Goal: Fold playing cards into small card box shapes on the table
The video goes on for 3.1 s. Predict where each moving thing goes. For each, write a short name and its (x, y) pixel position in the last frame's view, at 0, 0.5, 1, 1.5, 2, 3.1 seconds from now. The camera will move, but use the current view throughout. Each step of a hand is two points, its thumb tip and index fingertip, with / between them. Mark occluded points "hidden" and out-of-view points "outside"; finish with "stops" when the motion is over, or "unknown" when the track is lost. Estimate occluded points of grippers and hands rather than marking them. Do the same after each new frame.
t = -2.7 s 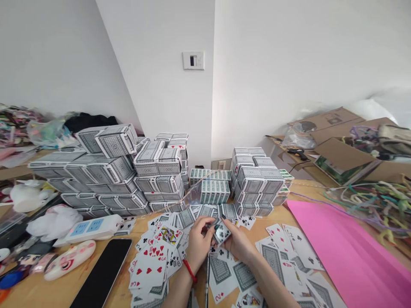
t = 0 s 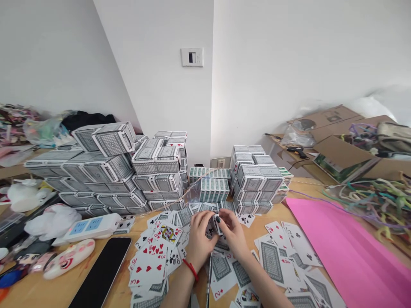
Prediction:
folded black-suit playing card: (218, 225) (218, 225) (221, 223) (220, 225) (218, 224) (225, 219)
folded black-suit playing card: (212, 226) (213, 227) (216, 226) (215, 228) (213, 228) (214, 216)
left hand: (213, 232)/(215, 214) (213, 232)/(216, 213) (219, 235)/(218, 212) (215, 234)/(218, 214) (215, 235)/(218, 215) (210, 221)/(210, 220)
right hand: (220, 220)/(220, 212) (221, 220)/(222, 213) (223, 219)/(224, 212) (222, 223)/(218, 214) (221, 222)/(219, 214) (220, 225)/(232, 205)

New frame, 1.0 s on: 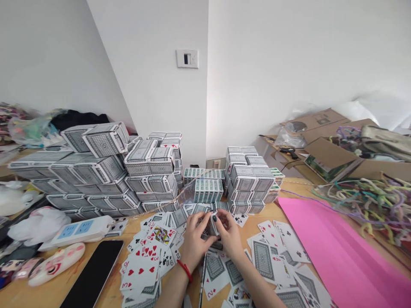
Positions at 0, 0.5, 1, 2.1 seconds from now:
folded black-suit playing card: (210, 226) (209, 228) (207, 228) (208, 217)
left hand: (213, 235)/(212, 213) (209, 235)/(212, 214) (208, 235)/(212, 215) (204, 222)/(204, 220)
right hand: (217, 219)/(218, 212) (215, 223)/(212, 214) (215, 222)/(213, 214) (214, 225)/(225, 206)

